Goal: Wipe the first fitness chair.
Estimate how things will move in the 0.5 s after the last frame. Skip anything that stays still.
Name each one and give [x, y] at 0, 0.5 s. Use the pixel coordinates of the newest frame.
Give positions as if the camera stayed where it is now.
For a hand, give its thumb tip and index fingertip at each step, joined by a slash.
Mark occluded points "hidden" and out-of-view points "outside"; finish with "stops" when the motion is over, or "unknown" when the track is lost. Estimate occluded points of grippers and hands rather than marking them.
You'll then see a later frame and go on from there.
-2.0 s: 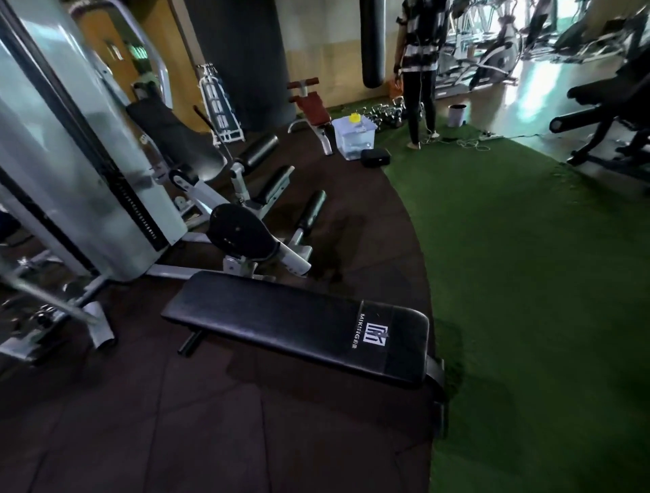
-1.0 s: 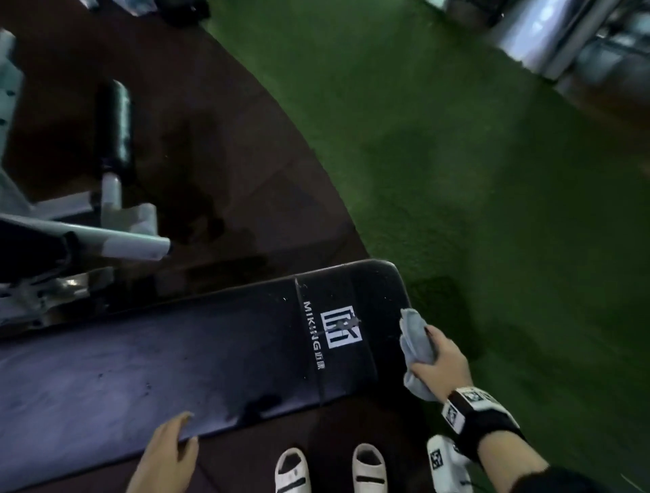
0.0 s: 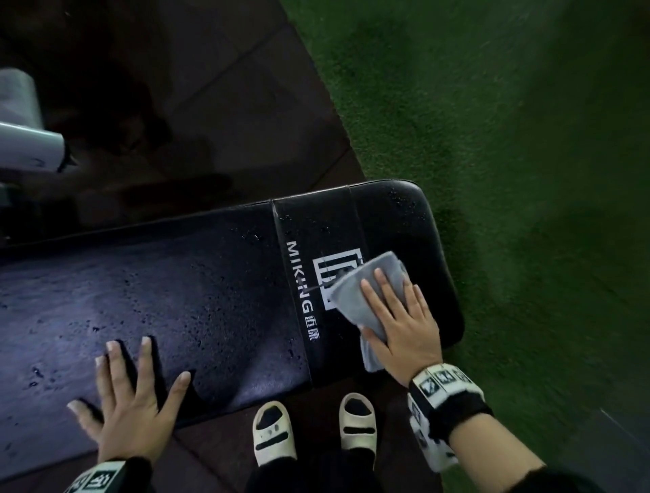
grey towel: [370, 300] [417, 269]
right hand: [362, 323]/[366, 284] [401, 273]/[424, 241]

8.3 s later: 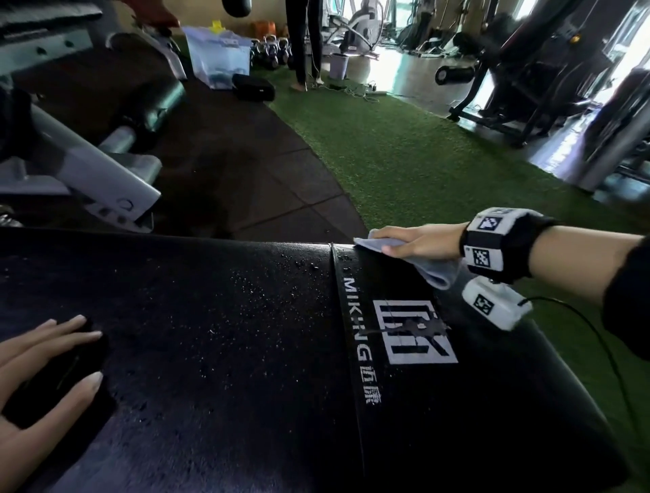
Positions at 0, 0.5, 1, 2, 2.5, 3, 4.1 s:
grey towel: [416, 260] [426, 258] [405, 256] [317, 250] [372, 256] [360, 305] [316, 250]
right hand: [383, 249]/[370, 237] [395, 249]/[385, 242] [393, 254]/[386, 235] [314, 252]/[295, 233] [369, 267]/[342, 248] [374, 334]/[332, 313] [281, 247]/[285, 240]

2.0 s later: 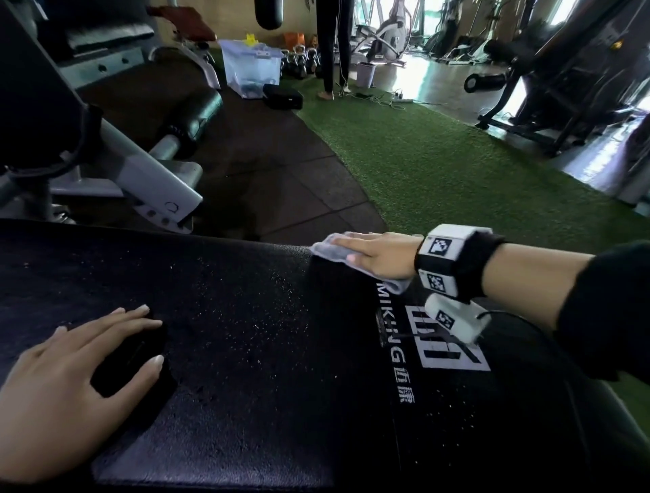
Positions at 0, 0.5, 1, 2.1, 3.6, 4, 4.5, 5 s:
grey towel: [350, 256] [404, 263] [395, 310] [349, 256] [411, 336] [335, 420] [397, 348] [449, 437]
right hand: [348, 257]/[329, 239] [402, 274]/[375, 255] [408, 339]/[368, 316] [317, 252]/[319, 245] [405, 359]/[374, 301] [328, 491]/[278, 407] [386, 377]/[357, 318] [473, 464]/[404, 428]

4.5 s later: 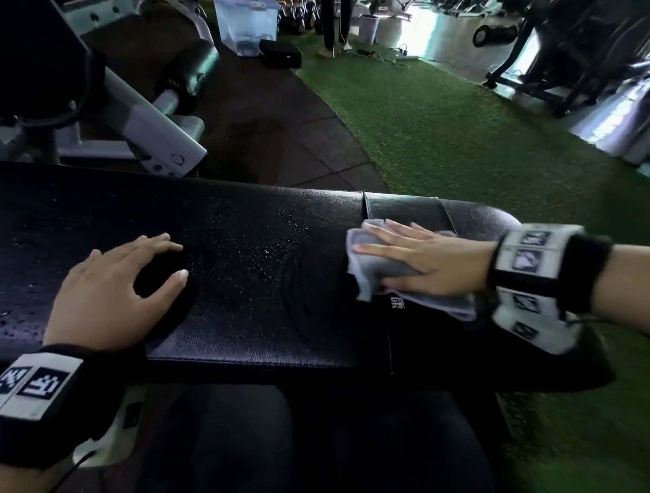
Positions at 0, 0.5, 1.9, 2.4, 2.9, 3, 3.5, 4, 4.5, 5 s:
grey towel: [391, 266] [432, 330] [356, 345] [398, 345] [340, 326] [344, 324] [158, 309] [308, 319] [213, 339] [198, 299]
left hand: [184, 274]/[183, 247] [183, 273]/[180, 246] [182, 271]/[179, 246] [178, 273]/[177, 247] [133, 266]/[126, 239] [84, 268]/[77, 237] [54, 274]/[60, 239] stops
right hand: [381, 288]/[356, 244] [451, 352]/[394, 323] [343, 387]/[318, 326] [380, 385]/[361, 326] [318, 341]/[334, 287] [320, 331]/[332, 275] [125, 348]/[112, 308] [279, 333]/[285, 293] [199, 383]/[170, 349] [130, 324]/[147, 289]

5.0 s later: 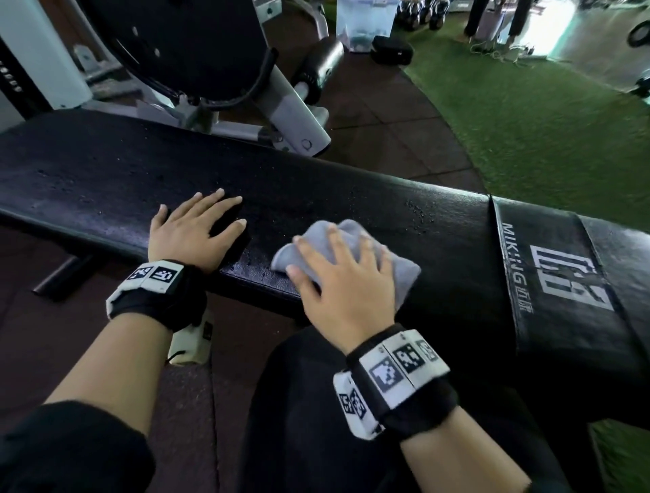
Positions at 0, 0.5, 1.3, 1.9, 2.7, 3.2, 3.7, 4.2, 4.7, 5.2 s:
grey towel: [343, 262] [441, 324] [368, 302] [371, 269] [387, 224] [425, 187] [344, 184] [446, 179] [348, 169] [426, 184]
left hand: [243, 220]/[240, 194] [241, 219]/[238, 194] [242, 219]/[237, 195] [240, 206]/[225, 183] [240, 206]/[223, 185] [239, 205]/[221, 185] [239, 205]/[220, 189] stops
right hand: [296, 270]/[304, 246] [402, 351]/[379, 333] [324, 321]/[313, 291] [345, 285]/[337, 255] [347, 241]/[358, 217] [407, 191]/[403, 176] [323, 204]/[314, 180] [428, 176]/[420, 169] [336, 162]/[331, 157] [409, 181]/[403, 174]

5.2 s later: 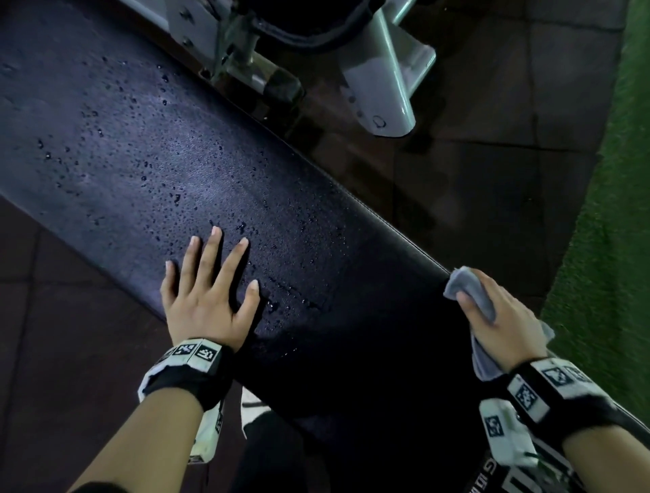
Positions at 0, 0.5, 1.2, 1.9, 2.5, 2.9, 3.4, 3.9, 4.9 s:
grey towel: [477, 310] [385, 276] [313, 247] [312, 289] [395, 252] [398, 253] [357, 219] [318, 281] [272, 292]
left hand: [254, 282]/[242, 242] [230, 282]/[220, 235] [214, 275]/[190, 228] [214, 274]/[190, 227] [212, 272]/[187, 224] [214, 271]/[190, 224] [214, 272]/[188, 226] [209, 281]/[189, 237] [338, 305]/[303, 263]
right hand: [461, 296]/[464, 269] [369, 312]/[357, 265] [301, 280]/[274, 248] [292, 335]/[267, 299] [389, 259]/[390, 220] [392, 252]/[393, 216] [349, 220]/[349, 184] [290, 322]/[282, 276] [375, 298]/[389, 253]

